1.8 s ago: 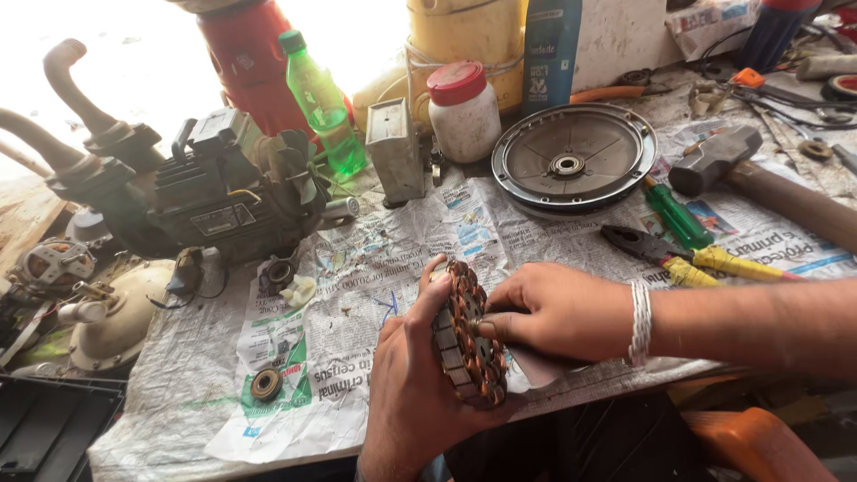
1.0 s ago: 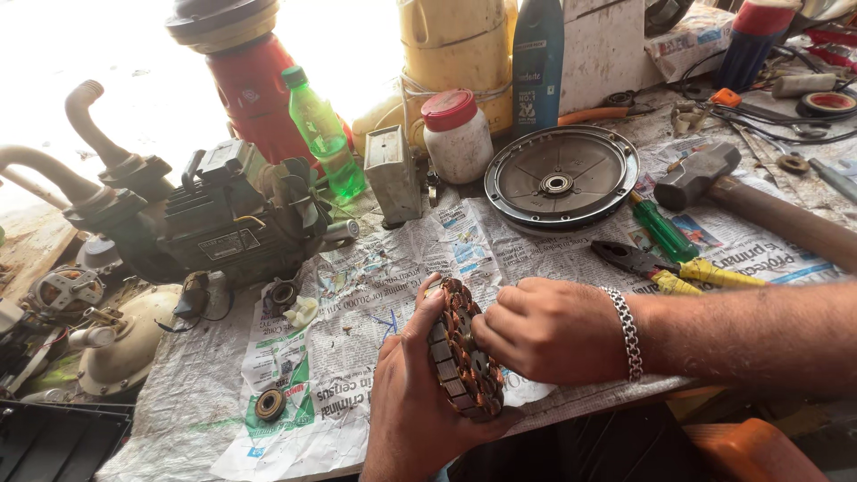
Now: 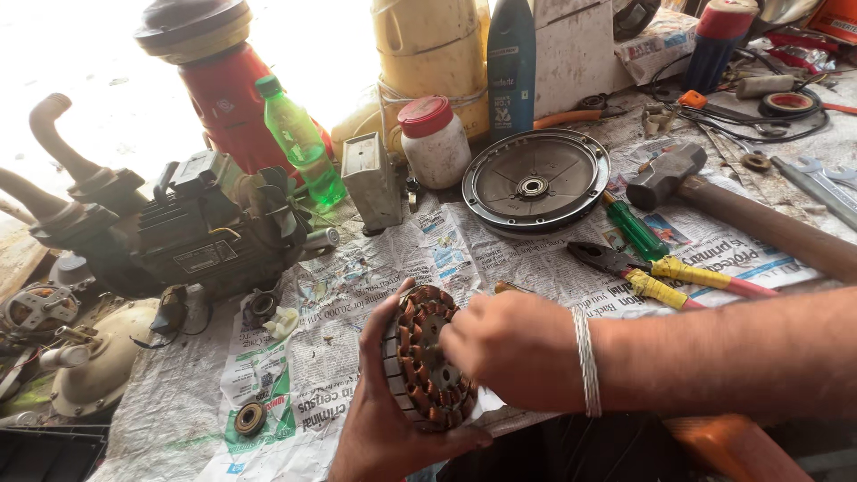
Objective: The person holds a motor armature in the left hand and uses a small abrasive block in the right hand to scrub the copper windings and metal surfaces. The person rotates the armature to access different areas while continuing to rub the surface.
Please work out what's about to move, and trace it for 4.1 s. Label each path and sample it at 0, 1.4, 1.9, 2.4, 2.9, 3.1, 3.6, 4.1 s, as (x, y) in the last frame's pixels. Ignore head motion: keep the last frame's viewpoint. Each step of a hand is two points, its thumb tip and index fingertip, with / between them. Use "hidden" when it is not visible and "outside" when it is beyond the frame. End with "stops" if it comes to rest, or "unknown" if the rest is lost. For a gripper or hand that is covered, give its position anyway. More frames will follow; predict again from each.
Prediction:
round motor armature with copper windings: (428, 359) (589, 462) outside (697, 440) (698, 406) (702, 394) (695, 375) (661, 346)
left hand: (484, 448)/(389, 299) outside/(528, 372) outside/(618, 382) outside/(634, 345) outside/(632, 320) outside/(638, 311) (763, 457)/(638, 297) (724, 420)/(617, 277)
right hand: (469, 372)/(479, 351) (617, 457)/(626, 423) outside/(709, 442) (751, 444)/(744, 414) (725, 411)/(706, 371) (713, 397)/(713, 365) (729, 379)/(716, 347) (686, 352)/(667, 324)

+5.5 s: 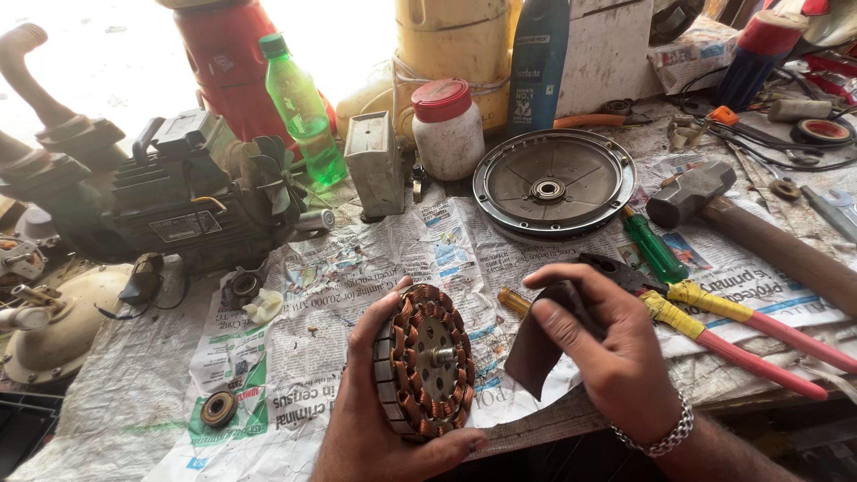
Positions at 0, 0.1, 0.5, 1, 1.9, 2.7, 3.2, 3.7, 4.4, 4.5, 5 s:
round motor armature with copper windings: (423, 361) (416, 373) (383, 420) (371, 435) (388, 433) (411, 428) (407, 436) (416, 437) outside outside outside
dark brown piece of sandpaper: (546, 336) (546, 342) (506, 356) (502, 377) (517, 364) (535, 401) (542, 391) (542, 423) outside outside outside
left hand: (477, 437)/(392, 296) (471, 449)/(383, 306) outside/(353, 342) outside/(342, 352) outside/(351, 356) (422, 479)/(370, 354) outside/(367, 363) outside/(378, 363) outside/(395, 421) outside/(394, 431) outside/(400, 435)
right hand: (542, 310)/(532, 290) (547, 311)/(534, 286) (512, 365)/(526, 297) (514, 375)/(524, 356) (525, 366)/(519, 325) (541, 391)/(525, 359) (546, 395)/(531, 354) (542, 409)/(530, 366) outside outside/(507, 477) outside

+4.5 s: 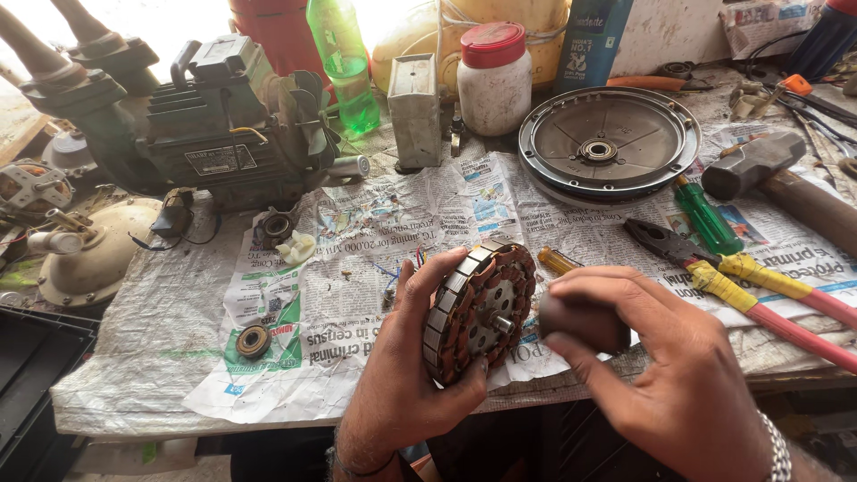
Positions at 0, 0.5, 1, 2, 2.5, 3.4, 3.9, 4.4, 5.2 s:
round motor armature with copper windings: (478, 316) (489, 328) (500, 345) (515, 360) (523, 361) (504, 348) (500, 341) (519, 339) (504, 389)
dark brown piece of sandpaper: (584, 321) (543, 347) (537, 350) (545, 348) (549, 348) (539, 335) (536, 334) (650, 293) (679, 349)
left hand: (481, 371)/(459, 248) (496, 389)/(464, 253) (514, 410)/(468, 265) (539, 429)/(474, 274) (547, 415)/(477, 271) (521, 401)/(459, 264) (519, 394)/(458, 257) (539, 398)/(473, 255) outside/(439, 288)
right hand: (557, 345)/(564, 294) (537, 358)/(529, 321) (566, 374)/(539, 321) (581, 389)/(568, 358) (546, 368)/(556, 356) (538, 361)/(534, 342) (550, 362)/(552, 341) (645, 333)/(614, 255) (651, 356)/(656, 283)

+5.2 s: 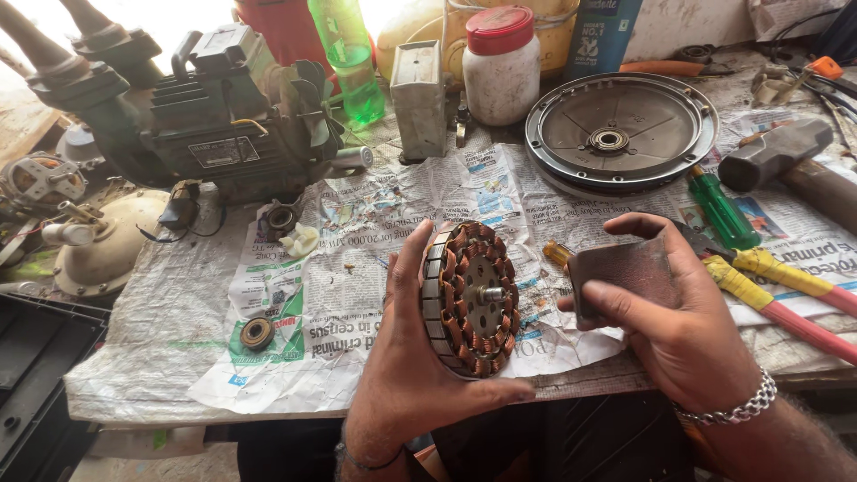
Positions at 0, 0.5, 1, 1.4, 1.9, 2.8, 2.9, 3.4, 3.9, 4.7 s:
round motor armature with copper windings: (470, 299) (464, 298) (458, 304) (420, 332) (409, 322) (446, 301) (447, 298) (442, 299) (446, 297) (454, 300)
dark brown piece of sandpaper: (623, 281) (621, 278) (602, 268) (597, 286) (540, 296) (494, 292) (489, 281) (474, 285) (473, 280) (487, 285)
left hand: (531, 397)/(421, 221) (519, 387)/(426, 229) (503, 384)/(416, 236) (468, 397)/(377, 283) (464, 380)/(371, 268) (484, 329)/(420, 251) (494, 335)/(421, 251) (484, 320)/(409, 249) (489, 334)/(424, 254) (490, 339)/(433, 253)
right hand: (599, 287)/(607, 230) (596, 289)/(624, 218) (582, 309)/(608, 248) (616, 294)/(605, 266) (529, 298)/(524, 273) (461, 280)/(453, 270) (462, 276)/(456, 264) (453, 282)/(447, 273) (455, 278)/(452, 271) (468, 278)/(463, 269)

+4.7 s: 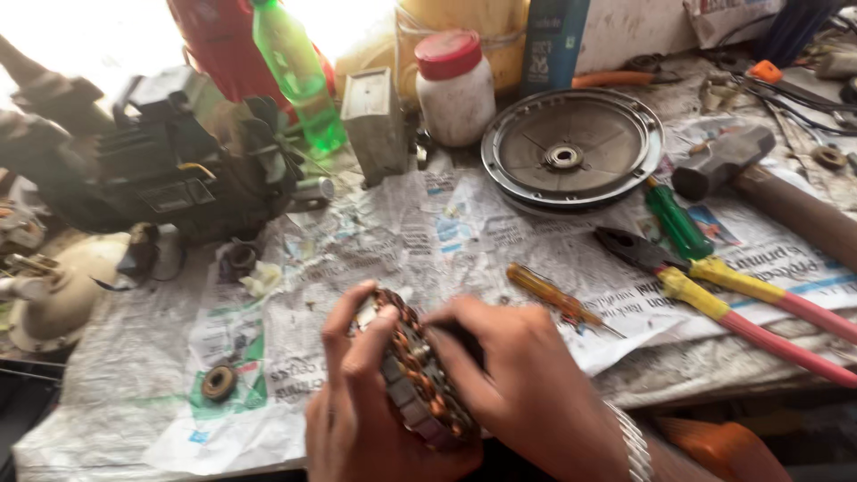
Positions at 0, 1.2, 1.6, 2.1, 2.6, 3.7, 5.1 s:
round motor armature with copper windings: (416, 371) (415, 370) (420, 375) (422, 381) (431, 379) (407, 353) (396, 355)
dark brown piece of sandpaper: (462, 343) (452, 338) (463, 336) (471, 334) (476, 334) (453, 316) (440, 319)
left hand: (471, 416)/(379, 311) (470, 417)/(383, 307) (462, 408)/(385, 313) (466, 408)/(387, 311) (472, 435)/(399, 308) (449, 428)/(385, 266) (446, 421)/(372, 270)
right hand: (435, 336)/(429, 321) (432, 333)/(432, 320) (437, 339)/(432, 319) (442, 338)/(444, 330) (452, 333)/(453, 323) (426, 303)/(429, 296) (418, 309)/(428, 305)

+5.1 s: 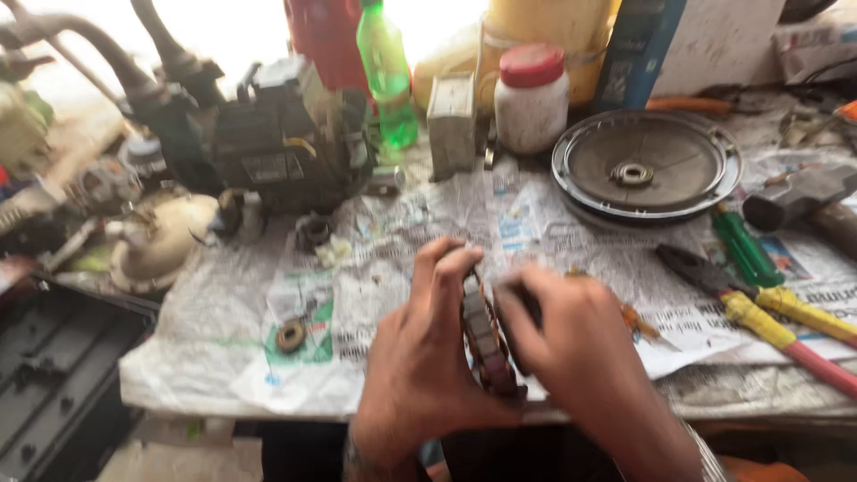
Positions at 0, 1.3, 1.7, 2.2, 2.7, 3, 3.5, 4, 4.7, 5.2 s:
round motor armature with copper windings: (486, 332) (473, 341) (482, 354) (464, 350) (449, 350) (464, 356) (458, 353) (453, 351) (455, 345) (456, 355)
dark brown piece of sandpaper: (522, 308) (549, 326) (544, 340) (535, 344) (524, 343) (531, 343) (520, 339) (509, 341) (491, 315) (492, 330)
left hand: (526, 403)/(473, 249) (507, 407)/(458, 259) (509, 424)/(471, 272) (495, 408)/(438, 265) (497, 426)/(433, 266) (508, 430)/(443, 261) (510, 436)/(434, 259) (495, 430)/(435, 260) (494, 419)/(441, 260) (489, 434)/(440, 271)
right hand: (503, 296)/(510, 294) (520, 321)/(513, 304) (512, 344)/(510, 322) (500, 336)/(494, 329) (494, 349)/(491, 327) (499, 345)/(496, 323) (500, 325)/(489, 317) (480, 320)/(477, 312) (466, 307)/(475, 300) (460, 322)/(467, 302)

